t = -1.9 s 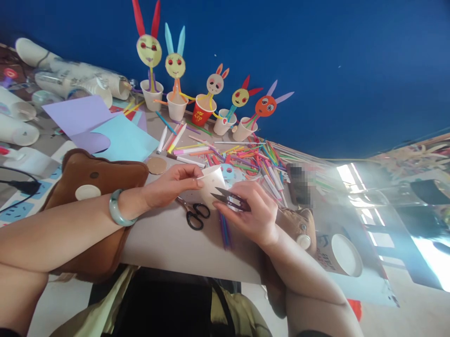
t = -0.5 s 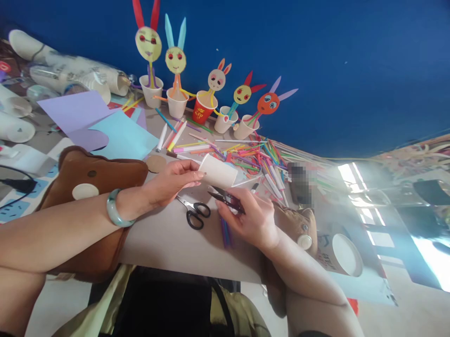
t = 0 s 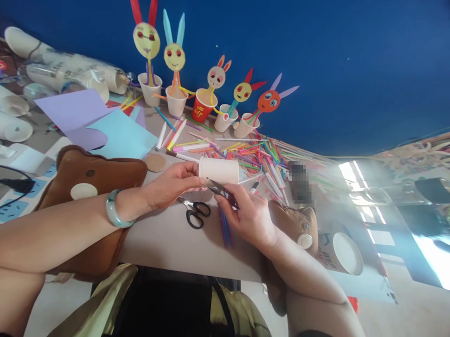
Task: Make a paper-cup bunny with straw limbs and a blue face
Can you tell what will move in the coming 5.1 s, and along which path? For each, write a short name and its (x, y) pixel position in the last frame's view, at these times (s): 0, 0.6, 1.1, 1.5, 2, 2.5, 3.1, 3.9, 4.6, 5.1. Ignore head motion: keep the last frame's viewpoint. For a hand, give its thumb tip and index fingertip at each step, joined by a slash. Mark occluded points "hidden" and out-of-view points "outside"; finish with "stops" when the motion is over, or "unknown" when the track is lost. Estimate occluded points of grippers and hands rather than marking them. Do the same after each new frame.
white paper cup: (219, 171) (222, 172) (224, 173) (223, 175) (221, 177) (221, 180) (220, 176) (219, 166) (223, 170) (223, 168)
left hand: (212, 181)/(206, 179) (212, 184)/(209, 183) (213, 185)/(208, 185) (210, 186)/(201, 188) (209, 186)/(199, 189) (208, 189)/(200, 192) (211, 187)/(201, 188) (212, 183)/(210, 181) (212, 187)/(208, 186) (213, 187)/(207, 186)
right hand: (219, 196)/(222, 189) (223, 196)/(226, 191) (223, 199)/(227, 197) (223, 197)/(228, 197) (224, 199)/(229, 200) (224, 200)/(232, 205) (226, 197)/(231, 199) (221, 195)/(224, 195) (222, 199)/(226, 201) (223, 197)/(227, 199)

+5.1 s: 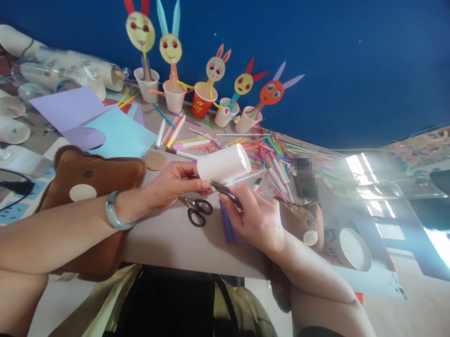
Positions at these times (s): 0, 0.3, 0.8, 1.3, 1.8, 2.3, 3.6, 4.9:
white paper cup: (224, 165) (223, 164) (223, 171) (224, 171) (224, 171) (224, 169) hidden (173, 130)
small black thread snips: (226, 192) (227, 191) (226, 194) (226, 196) (225, 196) (225, 195) (229, 189) (213, 173)
right hand: (225, 195)/(229, 196) (224, 194)/(230, 195) (225, 198)/(231, 197) (225, 201)/(232, 202) (223, 199)/(230, 201) (223, 196)/(230, 200) (212, 187)/(227, 173) (221, 178)/(214, 164)

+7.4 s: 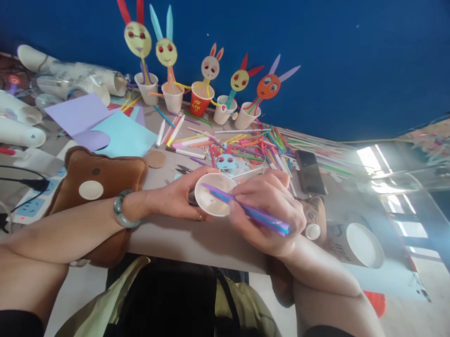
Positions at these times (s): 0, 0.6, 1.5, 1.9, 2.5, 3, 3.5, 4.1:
white paper cup: (214, 194) (213, 193) (213, 190) (219, 177) (221, 175) (221, 186) (219, 188) (216, 168)
bundle of purple and blue straws: (246, 208) (244, 207) (238, 203) (241, 182) (241, 172) (234, 172) (228, 175) (223, 157)
left hand: (212, 222)/(228, 179) (211, 219)/(225, 181) (211, 215)/(222, 179) (208, 190)/(206, 169) (205, 170)/(202, 175) (211, 177)/(206, 177) (210, 191)/(206, 179) (205, 175)/(198, 170)
right hand: (232, 199)/(239, 206) (230, 198)/(239, 209) (224, 194)/(233, 202) (230, 177)/(236, 179) (229, 168)/(237, 166) (225, 171)/(231, 170) (218, 174)/(224, 174) (215, 185)/(227, 150)

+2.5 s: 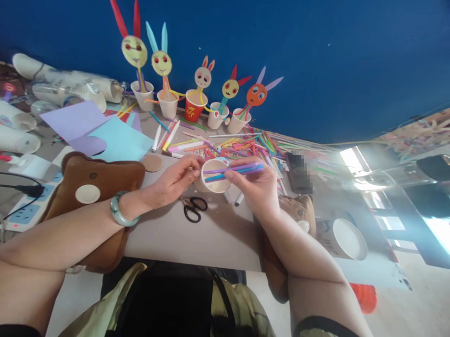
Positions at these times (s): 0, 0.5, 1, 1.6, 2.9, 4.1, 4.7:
white paper cup: (216, 176) (216, 187) (214, 189) (211, 170) (203, 179) stops
bundle of purple and blue straws: (233, 172) (227, 173) (222, 175) (217, 159) (190, 163) (199, 175) (201, 174)
left hand: (200, 171)/(198, 177) (206, 178)/(202, 179) (206, 192)/(201, 181) (201, 177)/(194, 173) (193, 171)/(193, 176) stops
right hand: (223, 170)/(230, 168) (219, 172)/(225, 172) (212, 175)/(218, 175) (210, 186)/(221, 153) (207, 188)/(201, 168) (195, 195)/(201, 170) (195, 194)/(200, 170)

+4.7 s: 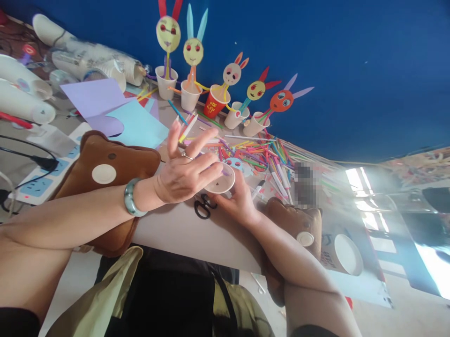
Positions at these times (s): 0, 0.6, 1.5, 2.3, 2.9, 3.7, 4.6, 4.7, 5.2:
left hand: (213, 168)/(215, 170) (214, 171)/(217, 173) (213, 168)/(214, 176) (215, 165)/(211, 170) (211, 164)/(209, 172) (211, 167)/(207, 176) (220, 169)/(211, 178) (218, 167)/(211, 176) (217, 171)/(212, 180)
right hand: (209, 191)/(219, 167) (211, 189)/(219, 166) (209, 191)/(218, 168) (208, 191)/(218, 168) (208, 191)/(215, 168) (207, 193)/(216, 165) (209, 197)/(225, 161) (209, 195)/(226, 161) (210, 198)/(222, 164)

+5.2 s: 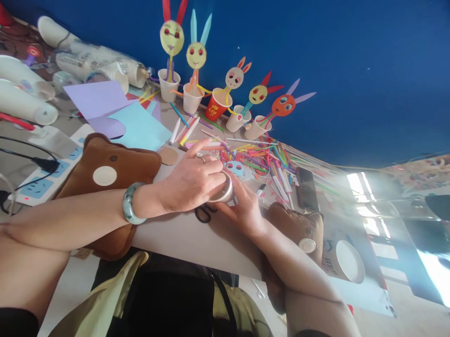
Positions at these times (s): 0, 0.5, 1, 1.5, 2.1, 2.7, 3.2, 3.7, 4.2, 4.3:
white paper cup: (222, 187) (223, 188) (222, 190) (219, 191) (216, 194) (216, 198) (215, 203) (213, 204) (237, 164) (234, 167)
bundle of purple and blue straws: hidden hidden hidden hidden hidden hidden (189, 166) (215, 156) (242, 145) (240, 148)
left hand: (219, 175)/(213, 184) (222, 178)/(216, 186) (222, 180)/(221, 186) (226, 180)/(214, 189) (222, 183)/(213, 190) (221, 182)/(222, 187) (220, 182)/(216, 191) (217, 184)/(218, 193) (228, 182)/(222, 118) (228, 185)/(228, 133)
right hand: (210, 202)/(224, 168) (211, 204)/(225, 167) (210, 205)/(222, 171) (228, 194)/(225, 178) (229, 185)/(229, 189) (231, 187)/(229, 189) (230, 189)/(225, 189) (231, 188)/(227, 188) (259, 168)/(258, 175) (256, 171)/(255, 177)

